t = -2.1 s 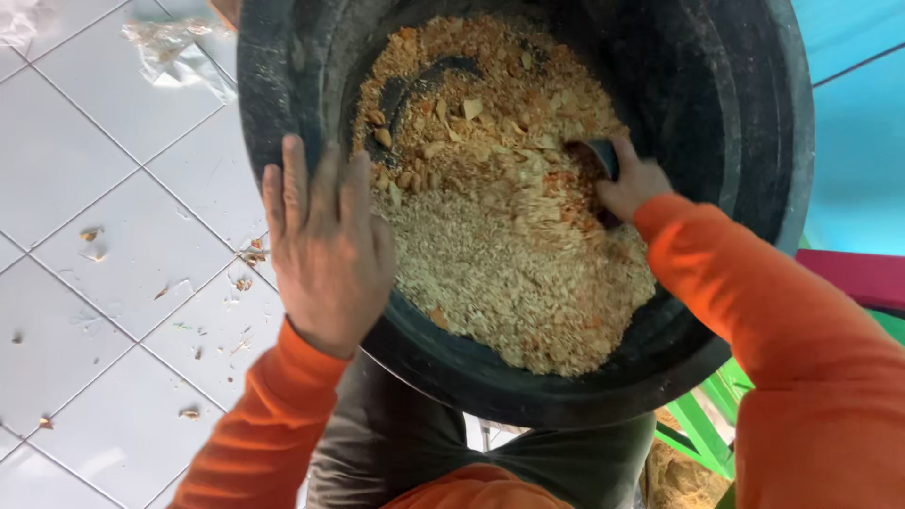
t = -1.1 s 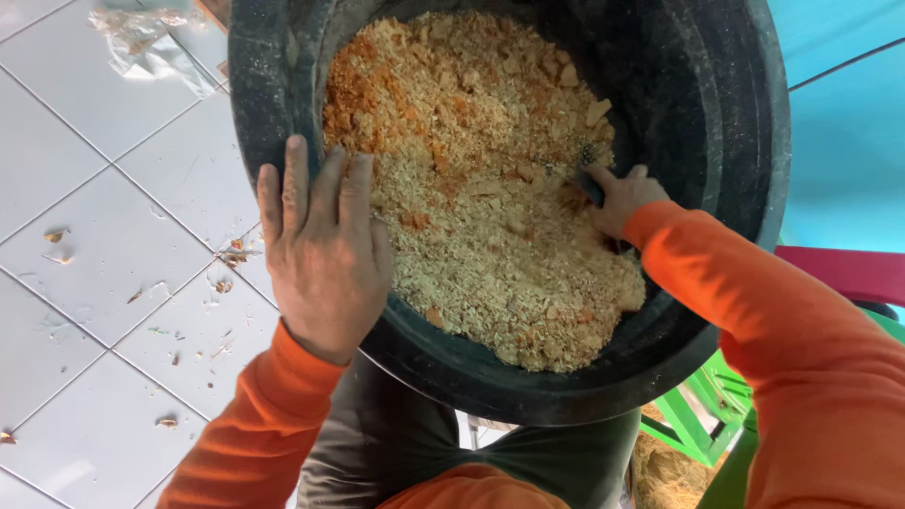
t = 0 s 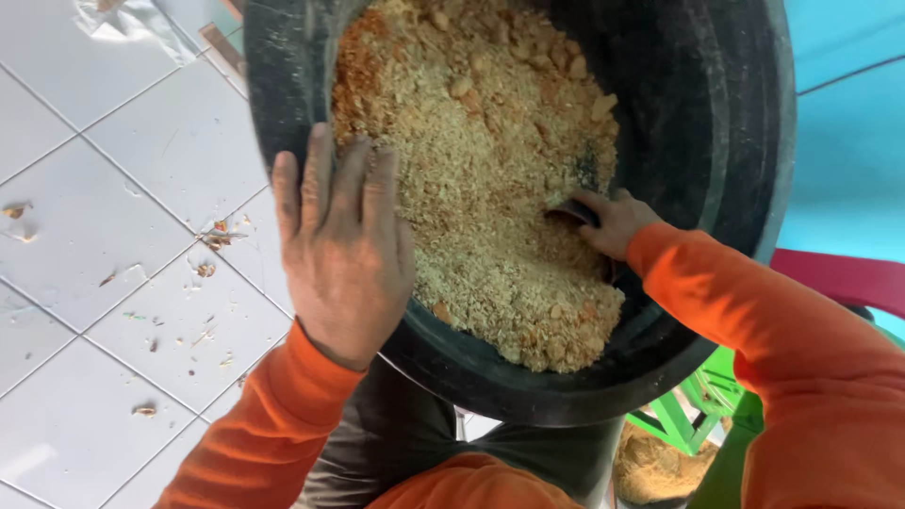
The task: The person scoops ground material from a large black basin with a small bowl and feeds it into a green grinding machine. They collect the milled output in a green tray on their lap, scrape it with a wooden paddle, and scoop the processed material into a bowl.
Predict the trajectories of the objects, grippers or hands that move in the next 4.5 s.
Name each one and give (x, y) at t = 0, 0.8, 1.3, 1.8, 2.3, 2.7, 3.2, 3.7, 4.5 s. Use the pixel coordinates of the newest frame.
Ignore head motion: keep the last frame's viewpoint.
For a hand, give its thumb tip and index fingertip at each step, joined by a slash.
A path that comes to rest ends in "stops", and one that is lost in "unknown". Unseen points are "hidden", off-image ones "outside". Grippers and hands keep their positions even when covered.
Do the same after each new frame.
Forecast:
small black bowl: (578, 222) (547, 201) (566, 221) (497, 265) (629, 69) (531, 123) (586, 194) (430, 92) (476, 144)
large black basin of coarse crumbs: (518, 156) (526, 164) (523, 160) (523, 149) (543, 166) (532, 161) (532, 171) (556, 161) (561, 173)
left hand: (383, 207)/(382, 146) (388, 210)/(383, 155) (388, 212)/(381, 158) (394, 213)/(380, 153) (391, 203)/(377, 155) (383, 202)/(375, 154) (372, 210)/(374, 168) (363, 209)/(367, 162) (360, 203)/(367, 165)
right hand: (586, 230)/(581, 188) (549, 144)/(524, 144) (572, 232)/(573, 195) (502, 208)/(469, 220) (597, 80)/(649, 32) (515, 139)/(543, 76) (582, 207)/(598, 150) (418, 115)/(415, 41) (442, 199)/(447, 182)

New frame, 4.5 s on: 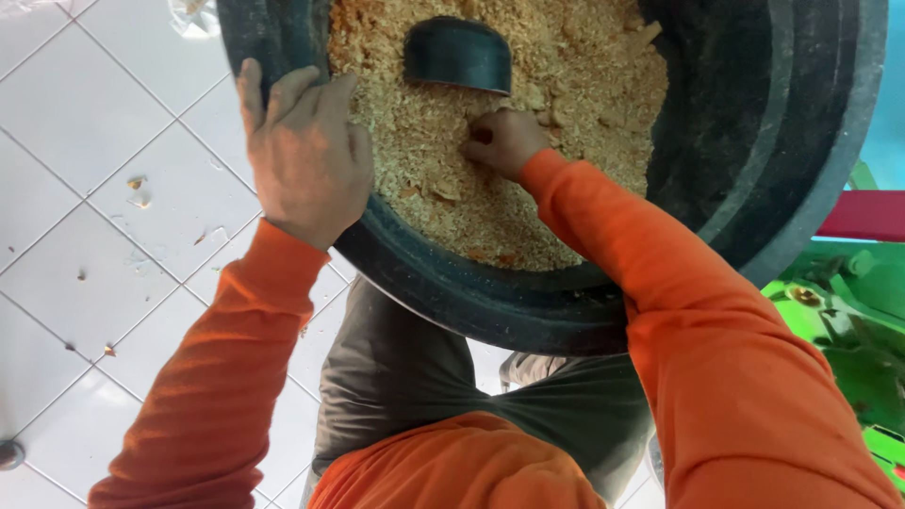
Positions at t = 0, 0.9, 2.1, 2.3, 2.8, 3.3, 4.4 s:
small black bowl: (457, 58) (444, 58) outside (396, 48) (547, 84) (409, 127) (495, 191)
large black basin of coarse crumbs: (552, 82) (571, 63) (580, 34) (586, 36) (580, 44) (571, 49) (545, 66)
small red scrap: hidden (445, 119) (191, 327) stops
left hand: (346, 125)/(350, 87) (413, 140)/(402, 121) (399, 205)/(285, 158) (396, 209)/(286, 163) (392, 215)/(288, 166) stops
right hand: (465, 147)/(472, 131) (443, 105)/(444, 38) outside (378, 97)/(350, 27) (600, 104)/(538, 45) (442, 170)/(383, 131) (522, 202)/(466, 198)

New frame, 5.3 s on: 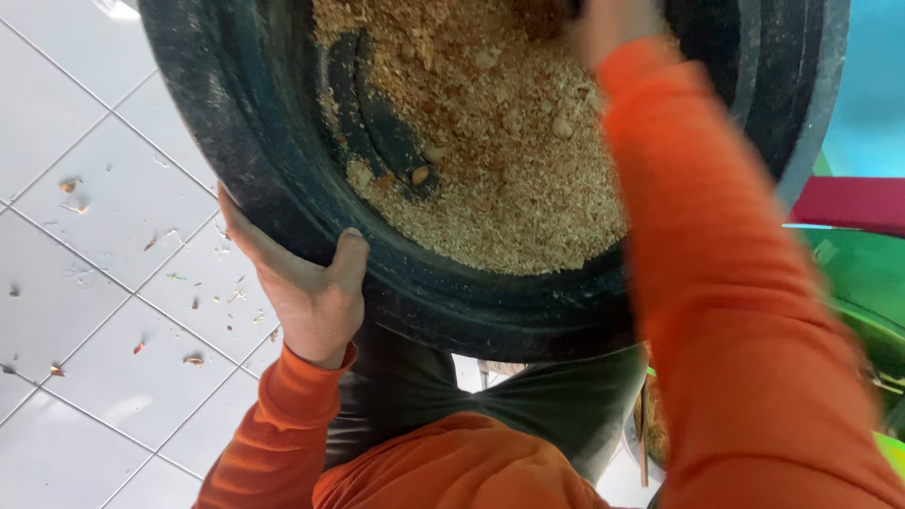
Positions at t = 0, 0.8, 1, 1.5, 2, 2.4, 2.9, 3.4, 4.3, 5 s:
small black bowl: (563, 9) outside (381, 78) outside (449, 69) outside (400, 15) (628, 46) (604, 29) (600, 177)
large black basin of coarse crumbs: (498, 78) (499, 37) (497, 41) (492, 35) (483, 53) (466, 47) (453, 50) (425, 45) (444, 47) (421, 53)
left hand: (345, 238)/(224, 183) (353, 237)/(222, 182) (334, 198)/(164, 128) (277, 154)/(169, 18) (277, 147)/(180, 23) (274, 148)/(188, 26) (270, 145)/(200, 46) (275, 152)/(209, 51) (265, 152)/(194, 57) (283, 147)/(173, 69)
right hand: (570, 24)/outside outside (425, 126)/(391, 38) outside (477, 130)/(469, 24) (571, 18)/outside (410, 86)/outside (595, 56)/(663, 45) (620, 75)/outside (601, 190)/(613, 139)

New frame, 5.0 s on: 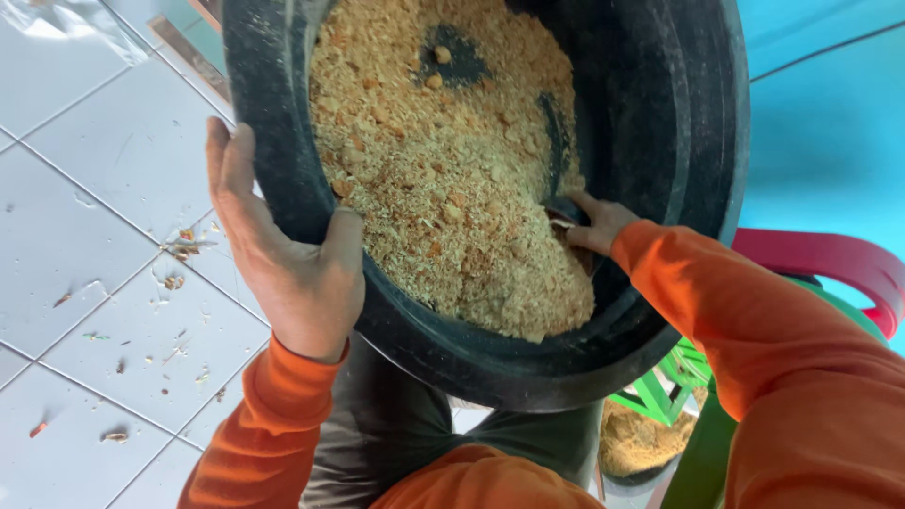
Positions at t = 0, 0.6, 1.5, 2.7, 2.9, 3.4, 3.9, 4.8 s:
small black bowl: (563, 225) (542, 270) (547, 124) (549, 22) (488, 68) (559, 106) (565, 127) (537, 255)
large black basin of coarse crumbs: (485, 141) (500, 140) (507, 146) (521, 144) (520, 147) (509, 138) (501, 141) (496, 153)
left hand: (333, 216)/(249, 146) (329, 217)/(250, 140) (311, 212)/(248, 124) (310, 211)/(311, 122) (310, 210)/(312, 127) (315, 192)/(340, 153) (317, 200)/(341, 161) (342, 193)/(356, 157)
right hand: (567, 237)/(571, 192) (518, 215)/(486, 233) (545, 163)/(570, 89) (531, 72)/outside (481, 112)/(501, 28) (572, 141)/(555, 74) (551, 169)/(550, 103) (529, 241)/(511, 221)

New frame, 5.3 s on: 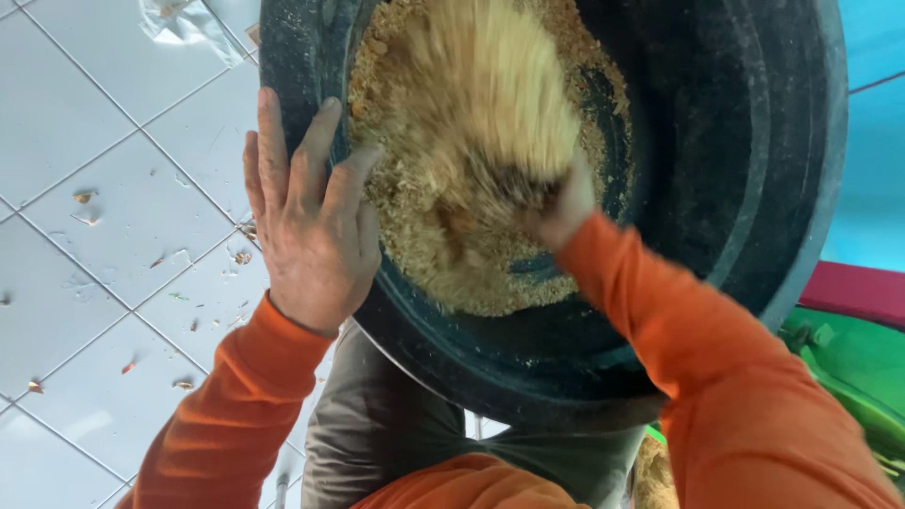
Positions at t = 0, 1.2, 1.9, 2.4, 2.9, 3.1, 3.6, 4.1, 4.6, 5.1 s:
small black bowl: (534, 187) (576, 154) (554, 115) (447, 209) (549, 25) (443, 113) (644, 171) (478, 98) (615, 151) outside
large black basin of coarse crumbs: (552, 156) (553, 131) (559, 133) (557, 133) (557, 148) (551, 136) (553, 134) (531, 140) (518, 133) (545, 168)
left hand: (352, 189)/(372, 155) (342, 190)/(364, 146) (381, 171)/(397, 161) (372, 169)/(391, 156) (374, 167)/(389, 166) (367, 167)/(384, 162) (371, 167)/(386, 166) (360, 169)/(380, 160) (372, 169)/(381, 166) (366, 182)/(388, 165)
right hand: (560, 126)/(513, 116) (577, 179)/(578, 113) (550, 156)/(561, 65) (456, 235)/(412, 208) (542, 75)/outside (465, 131)/(438, 80) (653, 209)/(650, 153) (482, 138)/(501, 59) (627, 194)/(627, 137) (475, 6)/outside

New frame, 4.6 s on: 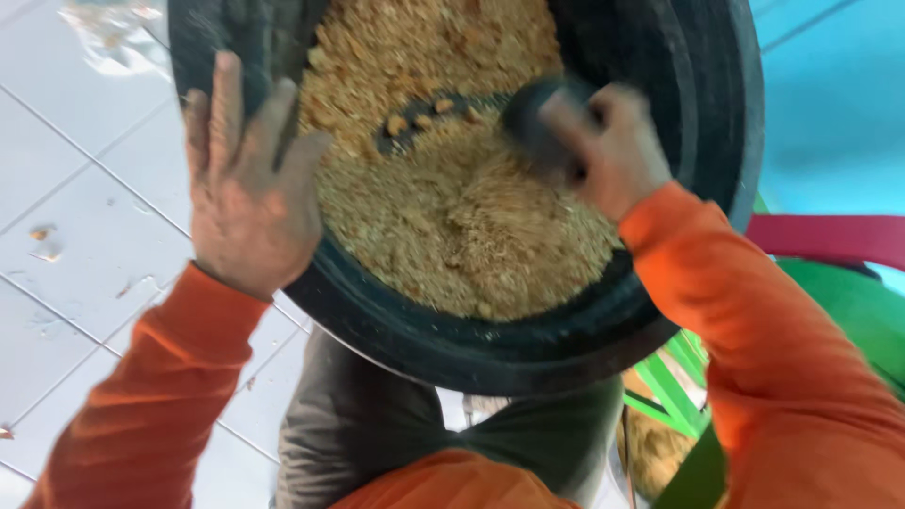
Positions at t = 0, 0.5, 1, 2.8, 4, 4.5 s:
small black bowl: (547, 124) outside (453, 200) (521, 214) (521, 214) hidden
large black basin of coarse crumbs: (465, 124) (495, 154) (467, 101) (437, 85) (437, 85) hidden
thin flat wooden paddle: hidden hidden hidden hidden outside (634, 460)
left hand: (303, 161)/(313, 157) (296, 172)/(315, 152) (286, 159)/(301, 140) (482, 96)/(459, 33) outside outside/(694, 463)
right hand: (567, 166)/(554, 108) (397, 1)/outside (498, 214)/(433, 192) unknown

